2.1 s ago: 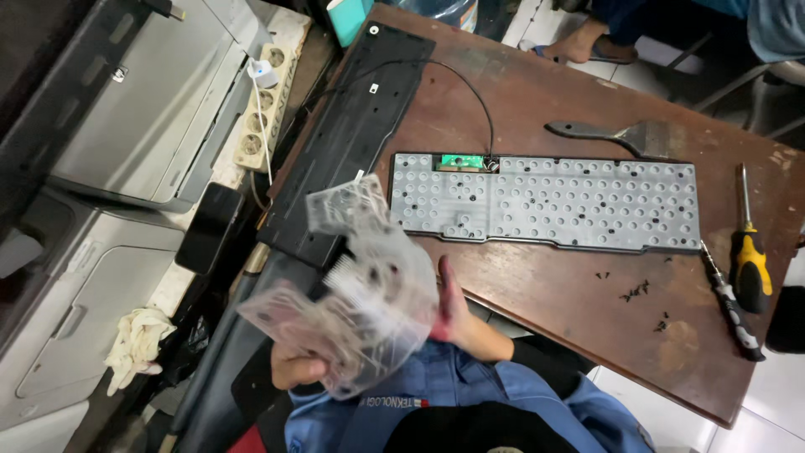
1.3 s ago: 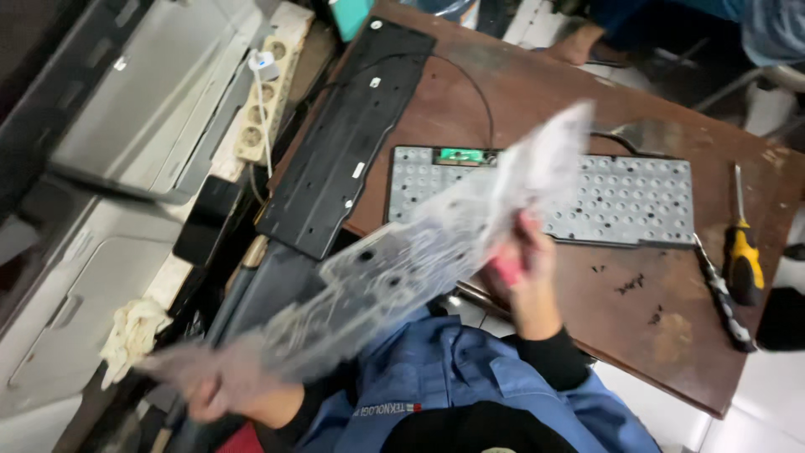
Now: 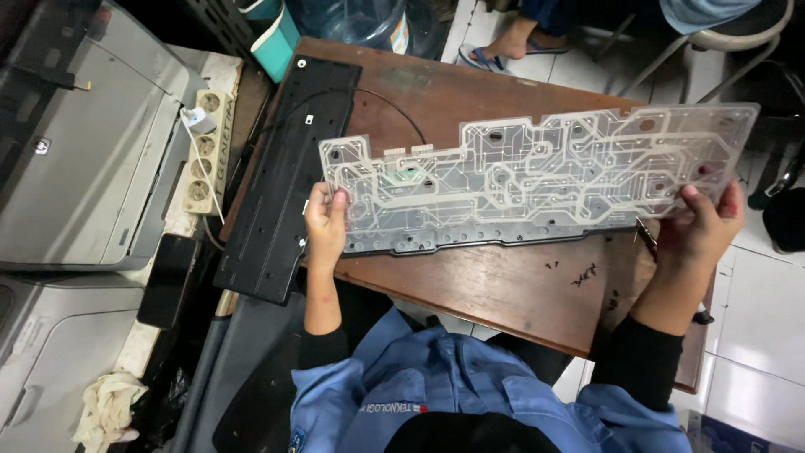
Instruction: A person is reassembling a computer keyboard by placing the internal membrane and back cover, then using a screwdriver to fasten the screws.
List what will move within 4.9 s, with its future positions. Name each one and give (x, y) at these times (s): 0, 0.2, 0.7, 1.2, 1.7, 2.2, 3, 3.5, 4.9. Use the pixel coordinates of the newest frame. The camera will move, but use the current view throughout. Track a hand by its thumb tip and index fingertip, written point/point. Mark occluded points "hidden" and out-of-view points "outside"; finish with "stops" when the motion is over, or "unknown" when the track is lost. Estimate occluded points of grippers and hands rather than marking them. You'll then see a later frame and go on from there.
translucent keyboard membrane sheet: (528, 176) (533, 179) (532, 135) (526, 135) (486, 199) stops
left hand: (340, 200)/(342, 207) (351, 204)/(353, 211) (339, 134)/(342, 123) (321, 151)/(314, 124) (346, 219)/(341, 197) (352, 217)/(348, 200) stops
right hand: (685, 199)/(707, 179) (694, 204)/(714, 198) unknown

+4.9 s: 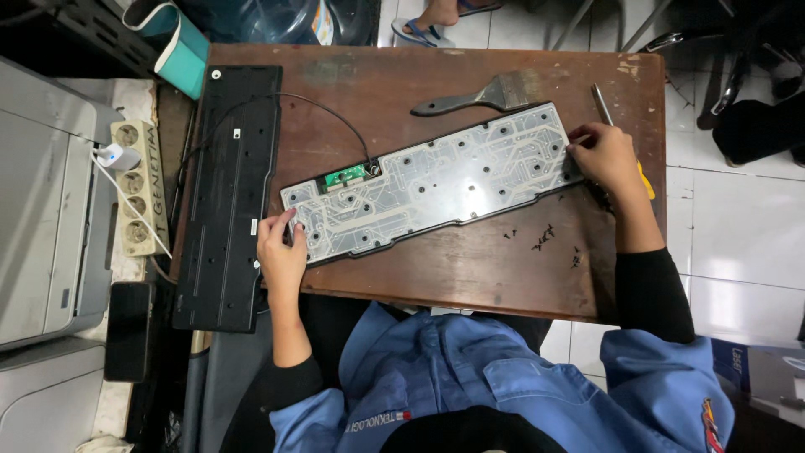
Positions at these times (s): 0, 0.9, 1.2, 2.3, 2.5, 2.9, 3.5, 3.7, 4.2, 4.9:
left hand: (299, 233)/(294, 218) (332, 226)/(319, 208) (466, 241)/(472, 217) (387, 250)/(381, 232) (383, 256)/(382, 243) (379, 260)/(370, 250) (360, 249)/(351, 231) (384, 232)/(369, 195) (411, 208)/(398, 183) (413, 191)/(409, 167)
right hand: (572, 153)/(571, 142) (572, 165)/(569, 143) (555, 174)/(555, 156) (498, 216)/(497, 197) (488, 227)/(482, 209) (498, 224)/(493, 218) (514, 204)/(504, 199) (507, 203)/(499, 183) (496, 210)/(490, 184) (502, 205)/(495, 185)

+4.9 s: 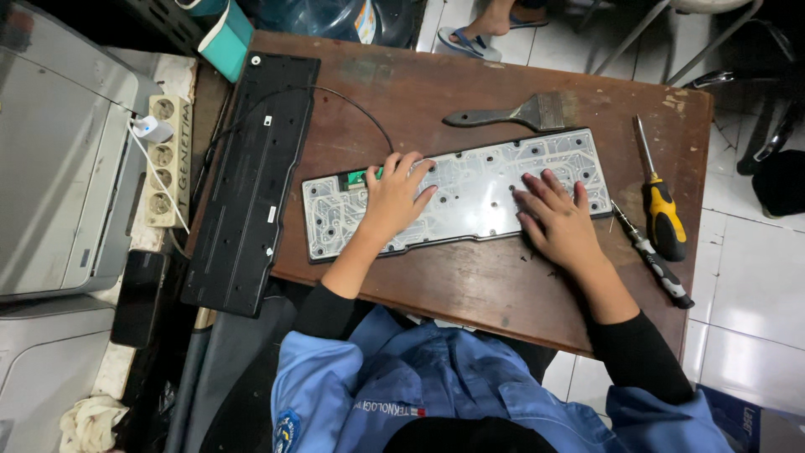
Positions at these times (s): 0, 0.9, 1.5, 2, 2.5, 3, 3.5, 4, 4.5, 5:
left hand: (433, 196)/(432, 171) (416, 223)/(424, 204) (425, 218)/(428, 198) (435, 223)/(435, 201) (459, 233)/(454, 192) (458, 236)/(454, 195) (457, 236)/(453, 194) (456, 232)/(452, 193) (462, 236)/(453, 193) (411, 219)/(399, 177)
right hand: (521, 222)/(516, 201) (520, 222)/(517, 200) (521, 223)/(517, 200) (522, 223)/(518, 199) (525, 218)/(533, 182) (566, 207)/(572, 180) (589, 236)/(587, 217) (713, 284)/(759, 274) (565, 276)/(562, 252) (574, 199)/(561, 186)

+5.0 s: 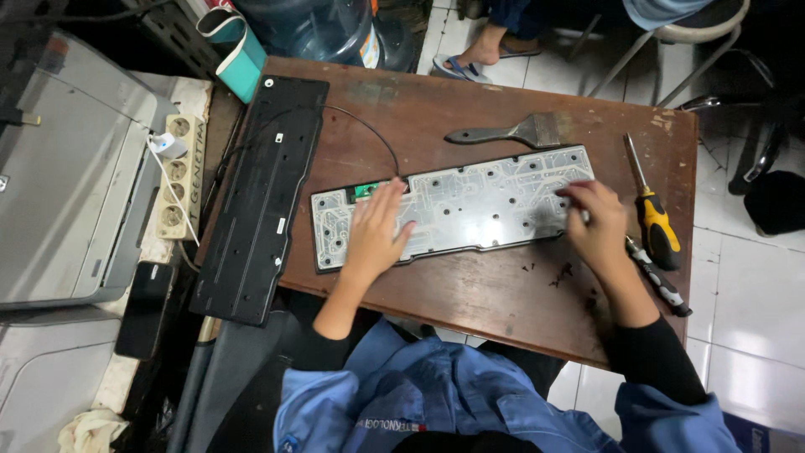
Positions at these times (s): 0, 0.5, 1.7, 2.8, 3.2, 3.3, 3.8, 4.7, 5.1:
translucent keyboard membrane sheet: (454, 208) (448, 205) (444, 208) (451, 209) (456, 206) (456, 207) (453, 210) (415, 223) (415, 223)
left hand: (416, 230)/(405, 190) (376, 247)/(374, 215) (325, 236)/(298, 209) (451, 227)/(440, 183) (450, 235)/(437, 191) (450, 235)/(436, 191) (495, 228)/(496, 181) (226, 300)/(180, 310) (244, 311)/(232, 304)
right hand: (572, 212)/(559, 199) (552, 209)/(553, 179) (581, 202)/(586, 184) (517, 224)/(522, 191) (527, 220)/(524, 189) (532, 219)/(527, 189) (551, 209)/(554, 181) (560, 207)/(557, 189) (556, 207)/(548, 192)

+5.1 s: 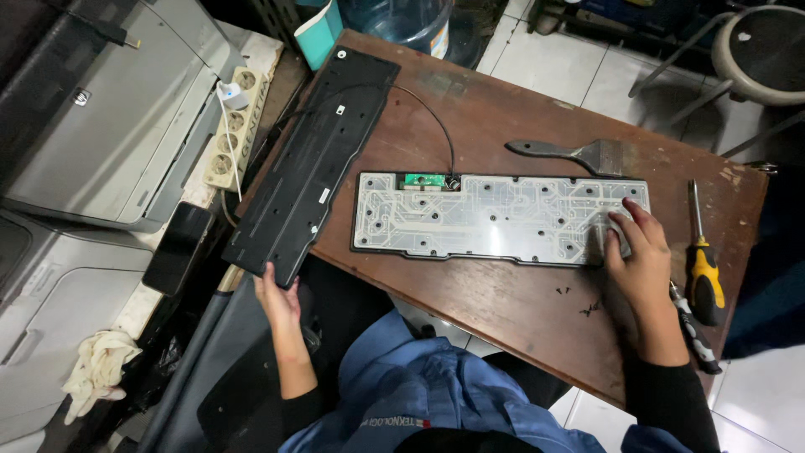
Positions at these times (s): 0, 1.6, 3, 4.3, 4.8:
black keyboard back cover: (313, 164) hidden (569, 156) (506, 222) (502, 215)
right hand: (615, 239)/(612, 222) (636, 240)/(607, 235) (771, 229)/(781, 212) (666, 250)/(661, 242) (658, 253)/(656, 228)

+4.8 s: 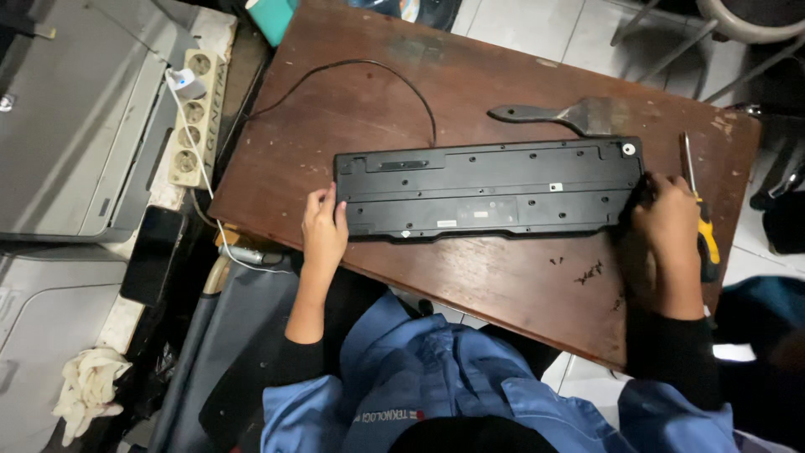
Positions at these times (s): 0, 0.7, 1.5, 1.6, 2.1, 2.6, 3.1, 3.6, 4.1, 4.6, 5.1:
black keyboard back cover: (488, 189) (485, 194) (483, 197) (479, 197) (472, 195) (471, 194) (466, 195) (463, 195) (460, 198) (472, 195) (470, 193)
left hand: (343, 212)/(335, 191) (431, 252)/(432, 207) (472, 261)/(483, 208) (505, 263)/(520, 211) (527, 259)/(541, 233) (512, 262)/(525, 238) (513, 258)/(527, 240) (528, 196)/(519, 146) (523, 197)/(511, 164) (516, 253)/(521, 224) (510, 269)/(523, 232)
right hand: (649, 213)/(646, 187) (640, 204)/(649, 190) (635, 228)/(638, 201) (638, 229)/(639, 199) (626, 224)/(629, 205) (617, 232)/(623, 214) (614, 242)/(623, 209) (585, 191)/(596, 165) (580, 192)/(594, 168) (555, 207)/(567, 177) (526, 218)/(528, 184)

